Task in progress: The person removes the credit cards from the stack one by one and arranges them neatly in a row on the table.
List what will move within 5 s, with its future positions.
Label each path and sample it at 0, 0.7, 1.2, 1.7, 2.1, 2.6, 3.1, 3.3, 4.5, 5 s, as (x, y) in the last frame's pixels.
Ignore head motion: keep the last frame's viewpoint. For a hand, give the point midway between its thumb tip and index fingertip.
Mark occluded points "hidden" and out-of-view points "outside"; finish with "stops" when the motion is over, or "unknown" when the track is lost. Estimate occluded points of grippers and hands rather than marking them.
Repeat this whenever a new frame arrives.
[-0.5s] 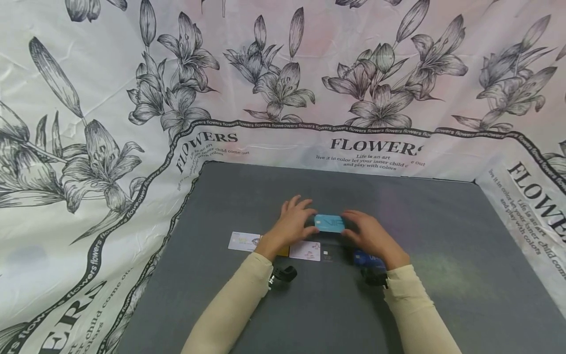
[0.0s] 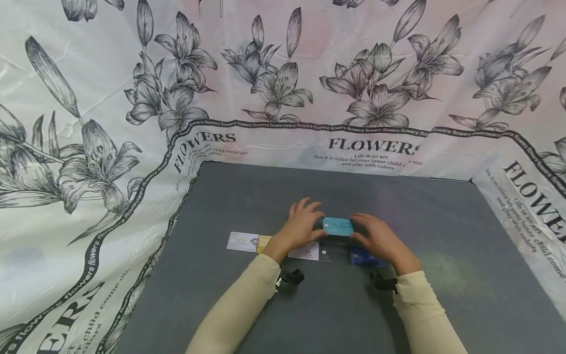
light blue credit card: (338, 227) (345, 229) (357, 231) (366, 234) (377, 241) (387, 246) (397, 252) (400, 254) (405, 261) (403, 260)
right hand: (353, 225) (360, 228) (372, 230) (381, 233) (392, 240) (402, 244) (412, 250) (416, 252) (418, 259) (418, 260)

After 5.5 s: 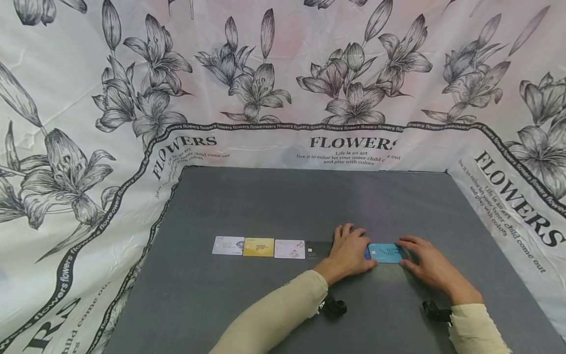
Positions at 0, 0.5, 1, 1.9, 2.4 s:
left hand: (377, 251) (378, 251) (376, 246) (368, 228) (347, 209)
right hand: (399, 252) (400, 252) (399, 252) (394, 239) (389, 226)

